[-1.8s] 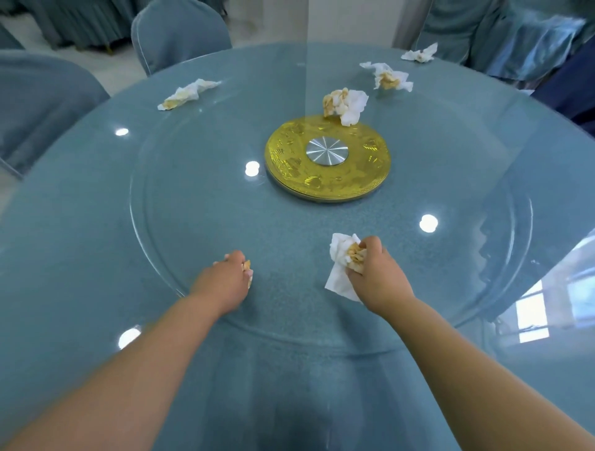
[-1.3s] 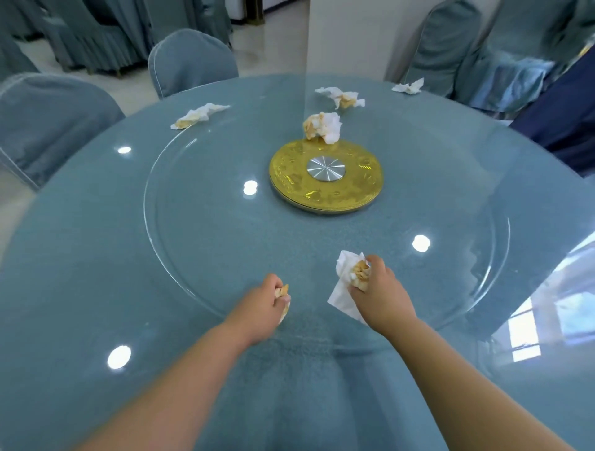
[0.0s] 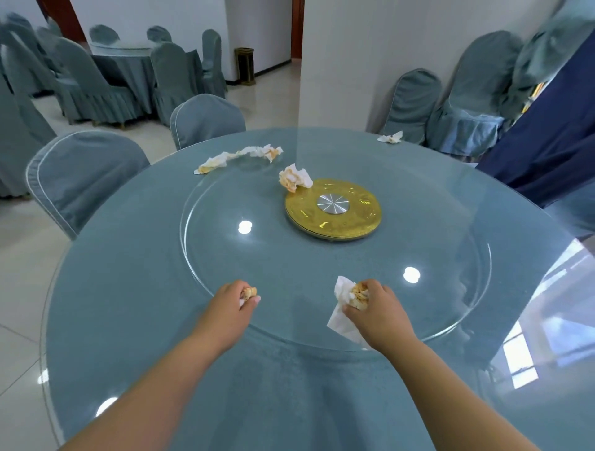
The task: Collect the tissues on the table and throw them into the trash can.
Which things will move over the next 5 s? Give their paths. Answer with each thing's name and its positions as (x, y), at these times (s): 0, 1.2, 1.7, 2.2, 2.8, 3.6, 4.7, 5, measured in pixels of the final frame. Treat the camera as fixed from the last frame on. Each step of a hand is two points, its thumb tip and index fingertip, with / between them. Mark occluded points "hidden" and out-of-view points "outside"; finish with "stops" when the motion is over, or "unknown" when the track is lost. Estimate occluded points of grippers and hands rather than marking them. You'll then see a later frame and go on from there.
small stained tissue wad: (248, 294) (239, 294) (236, 266) (227, 253) (234, 263) (243, 275) (228, 273) (217, 275)
large stained white tissue: (350, 302) (302, 299) (302, 283) (290, 241) (285, 230) (292, 265) (279, 286) (277, 297)
crumpled stained tissue ball: (295, 178) (295, 178) (295, 178) (295, 178) (276, 205) hidden hidden hidden
crumpled orange-stained tissue: (269, 152) (269, 152) (269, 152) (269, 152) (208, 184) (216, 232) hidden hidden
left hand: (256, 294)/(251, 297) (240, 292)/(235, 291) (237, 267)/(241, 263) (227, 250)/(229, 251) (226, 230)/(220, 227) (241, 275)/(245, 267) (223, 278)/(227, 259) (214, 281)/(216, 269)
right hand: (342, 300)/(358, 284) (294, 296)/(313, 284) (296, 280)/(313, 268) (285, 239)/(301, 227) (282, 224)/(289, 213) (290, 269)/(302, 246) (276, 288)/(288, 274) (275, 299)/(285, 281)

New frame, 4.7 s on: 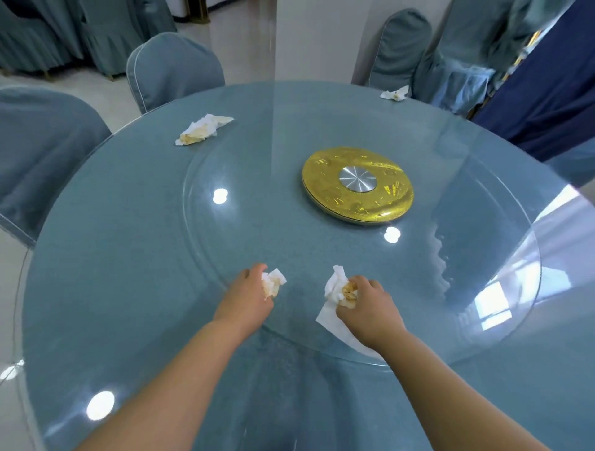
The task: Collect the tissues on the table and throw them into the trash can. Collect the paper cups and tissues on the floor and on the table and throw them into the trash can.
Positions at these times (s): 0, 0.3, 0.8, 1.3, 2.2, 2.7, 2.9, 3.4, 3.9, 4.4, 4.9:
small stained tissue wad: (271, 285) (274, 299) outside hidden hidden hidden hidden hidden hidden hidden hidden
large stained white tissue: (340, 298) (349, 309) (348, 378) outside hidden hidden hidden hidden hidden hidden hidden
left hand: (267, 292)/(264, 266) (273, 309)/(270, 292) outside unknown
right hand: (341, 302)/(346, 280) (357, 324)/(358, 296) (379, 436)/(369, 417) outside unknown

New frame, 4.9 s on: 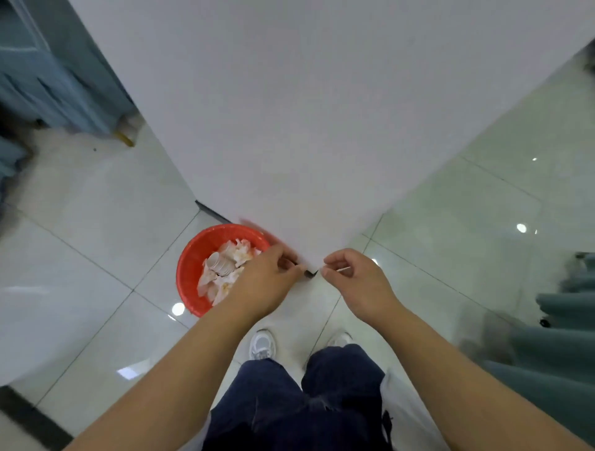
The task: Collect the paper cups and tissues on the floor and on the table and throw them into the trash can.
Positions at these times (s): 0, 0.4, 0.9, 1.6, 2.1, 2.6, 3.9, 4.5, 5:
left hand: (302, 261)/(299, 256) (503, 268)/(509, 263) outside outside outside outside outside outside outside
right hand: (321, 266)/(322, 261) (535, 285)/(540, 283) outside outside outside outside outside outside outside

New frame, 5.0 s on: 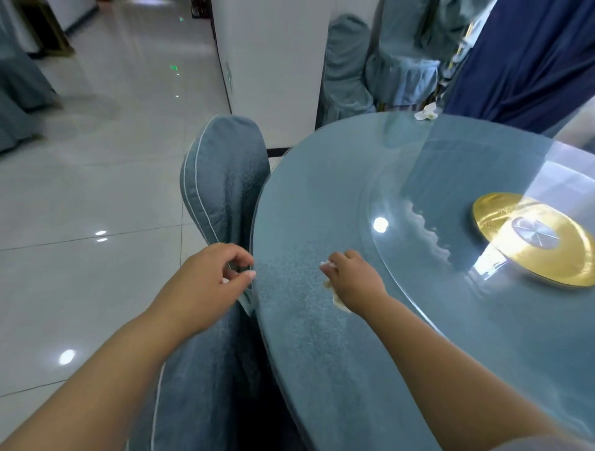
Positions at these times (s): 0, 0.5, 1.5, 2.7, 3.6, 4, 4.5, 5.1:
long yellow-stained tissue: (335, 288) (263, 324) (186, 160) (233, 79) (324, 68) (337, 70) (383, 81) hidden
left hand: (254, 269)/(257, 262) (38, 341)/(48, 330) outside (162, 49)/(163, 46) (280, 34)/(282, 33) (308, 39)/(311, 40) (361, 40)/(362, 40) (407, 66)/(408, 66)
right hand: (325, 266)/(327, 265) (262, 325)/(246, 307) (172, 154)/(162, 139) (218, 68)/(220, 62) (313, 56)/(316, 53) (327, 59)/(333, 58) (375, 69)/(381, 70) (423, 102)/(436, 100)

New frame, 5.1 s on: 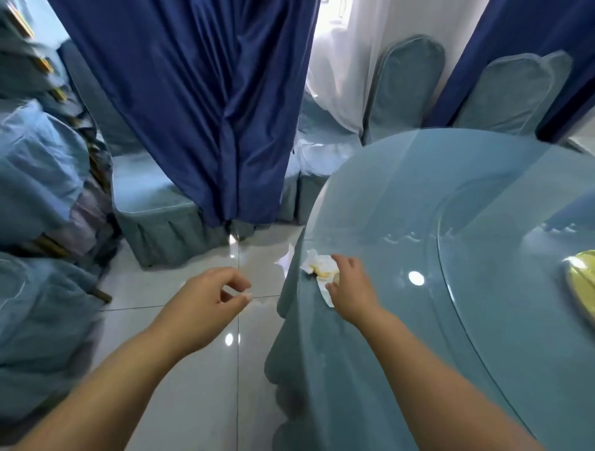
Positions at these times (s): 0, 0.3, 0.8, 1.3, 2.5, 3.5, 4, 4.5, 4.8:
small stained white tissue: (321, 271) (313, 273) (292, 317) (212, 356) outside outside outside outside outside
left hand: (252, 289)/(254, 286) (227, 272)/(229, 267) (193, 299)/(194, 296) (91, 371)/(95, 365) outside outside outside outside outside
right hand: (330, 281)/(333, 253) (325, 288)/(309, 263) (291, 312)/(284, 305) (188, 360)/(197, 341) outside outside outside outside outside

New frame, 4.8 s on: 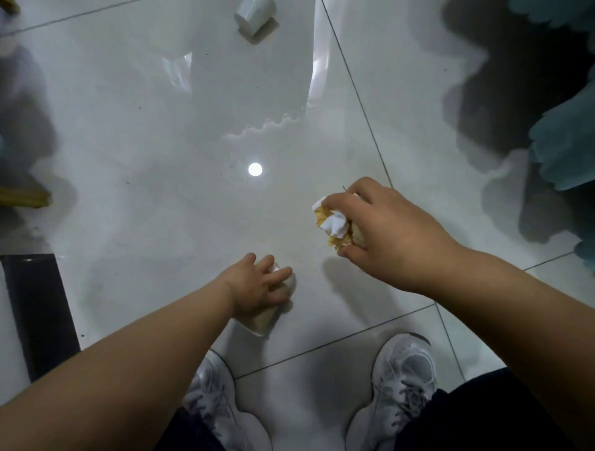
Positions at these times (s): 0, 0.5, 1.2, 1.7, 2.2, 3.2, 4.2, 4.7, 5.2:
small stained white tissue: (334, 224) (366, 186) outside outside outside outside outside outside outside
brown paper cup: (265, 307) (310, 246) outside outside outside outside outside outside outside
small white paper cup: (255, 13) (255, 13) (255, 13) (255, 13) (255, 13) (255, 13) (253, 12) outside outside
left hand: (254, 301)/(292, 290) (297, 266)/(299, 221) (371, 55)/outside outside outside outside outside outside outside
right hand: (335, 244)/(319, 196) (360, 206)/(354, 154) outside outside outside outside outside outside outside

